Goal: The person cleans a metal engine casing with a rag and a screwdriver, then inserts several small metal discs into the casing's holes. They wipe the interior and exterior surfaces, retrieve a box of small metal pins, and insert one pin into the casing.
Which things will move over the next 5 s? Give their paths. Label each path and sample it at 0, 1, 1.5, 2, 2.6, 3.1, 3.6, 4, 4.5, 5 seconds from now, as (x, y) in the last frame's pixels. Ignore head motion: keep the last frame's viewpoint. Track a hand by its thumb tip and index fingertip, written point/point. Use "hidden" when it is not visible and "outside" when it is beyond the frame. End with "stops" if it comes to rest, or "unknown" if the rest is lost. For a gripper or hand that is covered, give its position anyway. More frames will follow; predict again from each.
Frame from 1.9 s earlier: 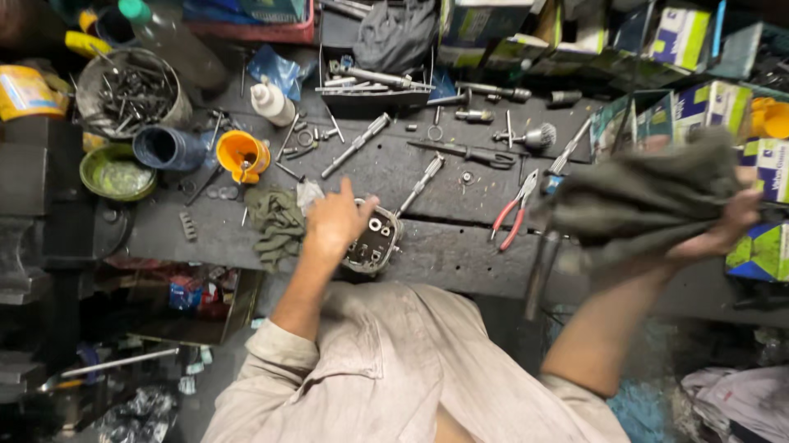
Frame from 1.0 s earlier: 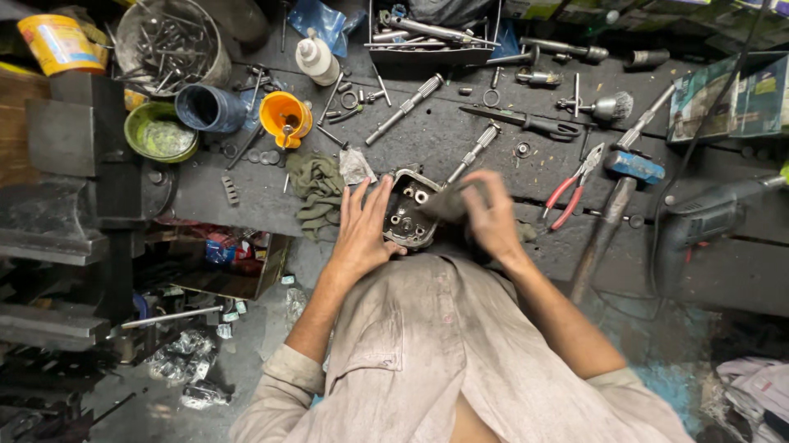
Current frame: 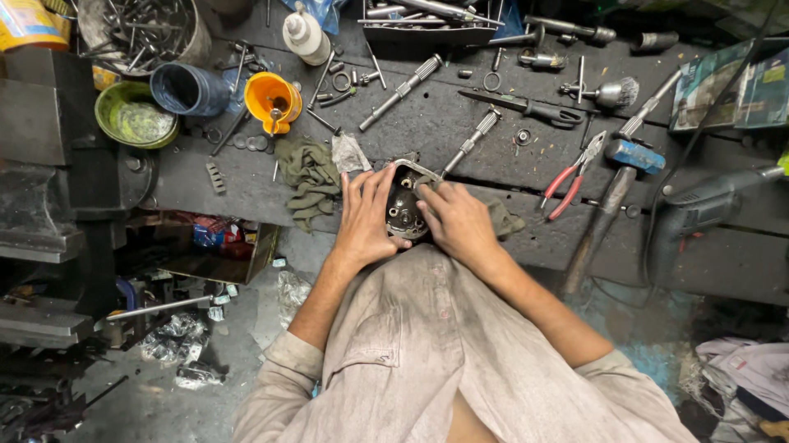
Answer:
metal engine casing: (409, 201) (421, 211) (415, 209) (417, 210) (421, 212) (421, 211) (425, 211) (432, 212) (401, 172) (415, 205)
dark olive rag: (491, 214) (492, 211) (488, 208) (490, 215) (443, 204) (448, 201) (474, 239) (502, 214) (513, 223) (481, 196)
left hand: (409, 249)/(389, 164) (425, 254)/(406, 179) (426, 253)/(397, 177) (425, 255)/(397, 180) (427, 257)/(399, 182) (427, 253)/(401, 180) (421, 254)/(430, 176) (423, 250)/(449, 186) (411, 213)/(404, 140) (419, 247)/(421, 178)
right hand: (424, 209)/(425, 190) (441, 220)/(442, 196) (434, 218)/(432, 192) (436, 217)/(432, 193) (447, 221)/(441, 198) (443, 219)/(435, 203) (444, 226)/(445, 223) (506, 186)/(508, 183) (509, 186)/(517, 181) (467, 149)/(476, 136)

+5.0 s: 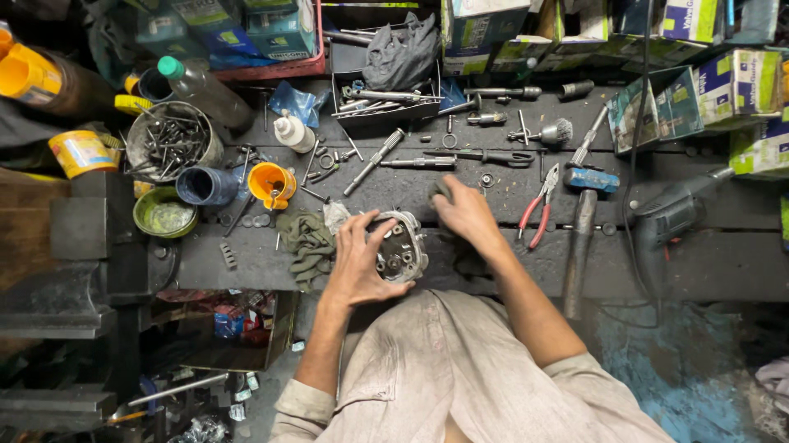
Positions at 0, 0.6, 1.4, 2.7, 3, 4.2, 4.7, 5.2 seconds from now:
metal engine casing: (396, 247) (441, 245) stops
dark olive rag: (459, 234) (530, 241) (301, 213) (350, 224) stops
green-handled screwdriver: (525, 71) (525, 71) (525, 71) (482, 187) (449, 196) (446, 193) (453, 188) (442, 191)
left hand: (406, 285)/(392, 220) (457, 273)/(454, 216) (362, 221)/(358, 201) (424, 249)/(421, 233) (442, 222)/(434, 200) (451, 212)/(448, 194) (451, 212)/(448, 189) (447, 207)/(448, 188)
right hand: (436, 196)/(443, 185) (569, 254)/(562, 245) (505, 76)/(516, 53) (475, 187)/(457, 171) (437, 199)/(428, 182) (439, 197)/(435, 163) (440, 192)/(447, 167) (448, 191)/(453, 170)

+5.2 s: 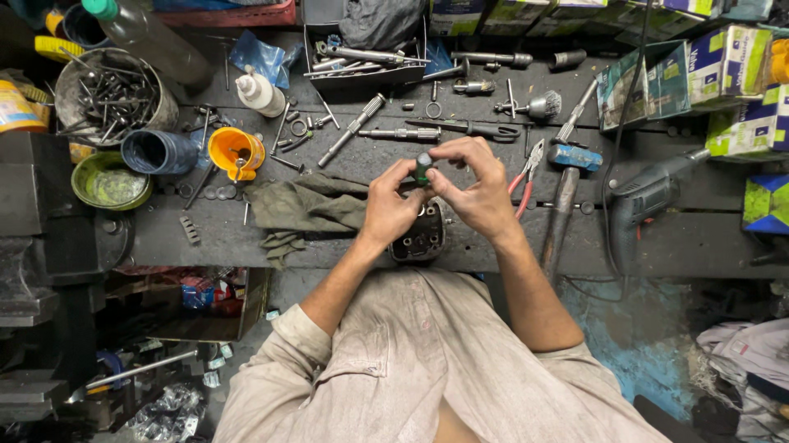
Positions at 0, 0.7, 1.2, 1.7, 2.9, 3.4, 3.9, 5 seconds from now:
dark olive rag: (316, 206) (322, 204) (317, 200) (313, 201) (345, 204) (334, 183) (315, 209) (321, 213)
green-handled screwdriver: (422, 172) (439, 163) (442, 155) (445, 152) (618, 137) (593, 170) (536, 185) (411, 161)
left hand: (427, 188)/(428, 168) (461, 173)/(463, 145) (449, 176)/(458, 158) (447, 189)/(455, 177) (332, 224)/(377, 180) (359, 181)/(352, 152) (407, 205)/(403, 194) (420, 185)/(413, 165)
right hand: (428, 173)/(435, 151) (433, 160)/(431, 136) (430, 155)/(434, 128) (428, 151)/(435, 135) (734, 122)/(709, 117) (709, 143)/(673, 138) (621, 160)/(588, 162) (413, 161)/(406, 150)

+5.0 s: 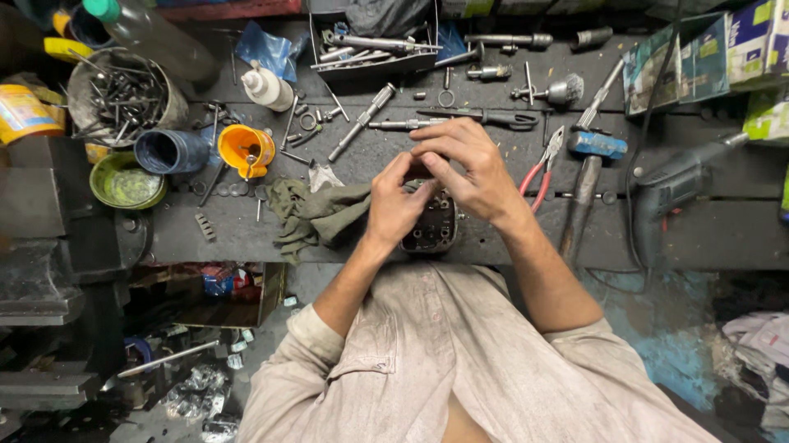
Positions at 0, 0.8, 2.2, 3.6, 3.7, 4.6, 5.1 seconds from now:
dark olive rag: (335, 213) (345, 209) (336, 202) (380, 191) (345, 186) (322, 179) (322, 179)
green-handled screwdriver: (427, 160) (457, 165) (454, 156) (634, 8) outside hidden hidden
left hand: (435, 181)/(428, 161) (470, 179)/(470, 166) (463, 171)/(476, 153) (380, 178)/(394, 169) (346, 165)/(361, 154) (382, 226)/(381, 218) (404, 220)/(395, 207)
right hand: (429, 159)/(421, 148) (457, 160)/(457, 143) (443, 161)/(446, 144) outside/(651, 9) outside (502, 109)/(497, 104) (466, 202)/(465, 211)

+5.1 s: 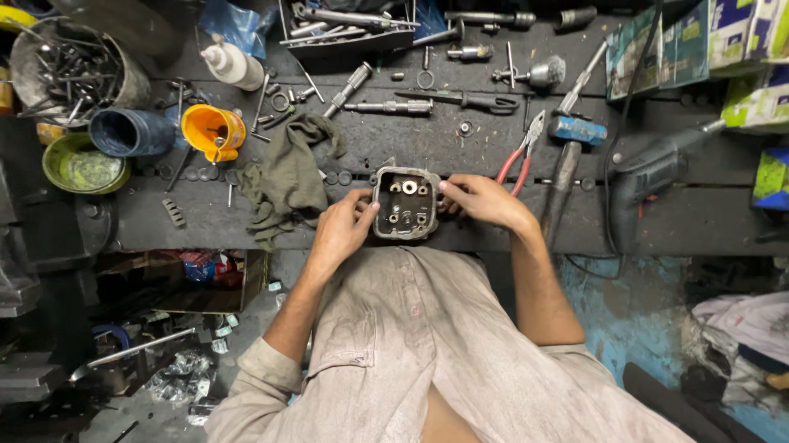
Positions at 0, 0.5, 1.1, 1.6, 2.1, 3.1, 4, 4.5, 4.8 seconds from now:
dark olive rag: (293, 162) (314, 170) (342, 208) (411, 243) (409, 256) (414, 230) (414, 227) (410, 229) (418, 233)
left hand: (380, 205)/(371, 192) (304, 130)/(298, 137) (360, 174)/(348, 167) (386, 253)/(382, 239) (400, 248)/(413, 212) (389, 237)/(377, 233) (392, 235)/(382, 232) stops
right hand: (443, 187)/(443, 196) (443, 150)/(432, 145) (406, 176)/(399, 163) (454, 245)/(455, 245) (415, 269)/(413, 245) (416, 195)/(421, 190) (419, 206)/(418, 197) (411, 204)/(421, 205) (416, 213)/(428, 212)

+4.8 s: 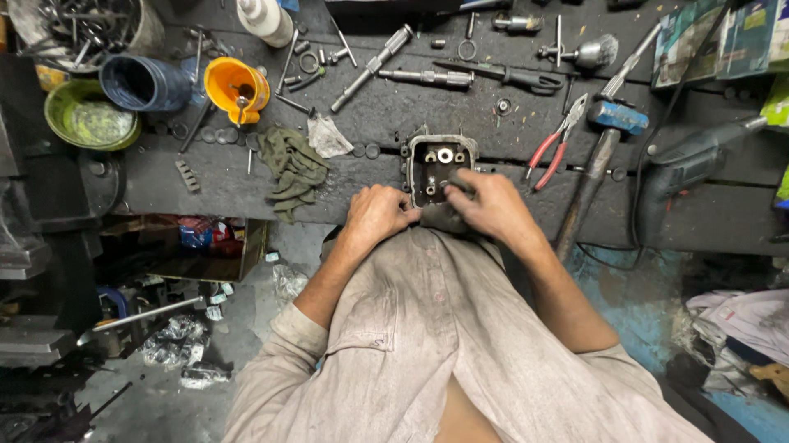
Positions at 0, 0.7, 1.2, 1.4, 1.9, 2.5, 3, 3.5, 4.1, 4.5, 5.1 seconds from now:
dark olive rag: (445, 212) (456, 204) (452, 207) (455, 226) (457, 212) (458, 200) (458, 195) (467, 196) (477, 202) (462, 198) (479, 229)
left hand: (419, 214)/(407, 211) (422, 217)/(405, 215) (431, 220)/(405, 214) (430, 219)/(406, 213) (432, 221)/(407, 214) (432, 221)/(407, 213) (433, 223)/(405, 212) (432, 223)/(408, 214) (433, 224)/(408, 216) (431, 227)/(403, 214) (456, 219)/(455, 206)
right hand: (448, 191)/(458, 191) (459, 186)/(457, 194) (458, 193)/(456, 171) (449, 206)/(447, 204) (457, 194)/(454, 182) (460, 182)/(458, 172) (450, 173)/(449, 153) (461, 175)/(458, 155) (471, 182)/(461, 168) (447, 202)/(454, 193) (480, 238)/(483, 224)

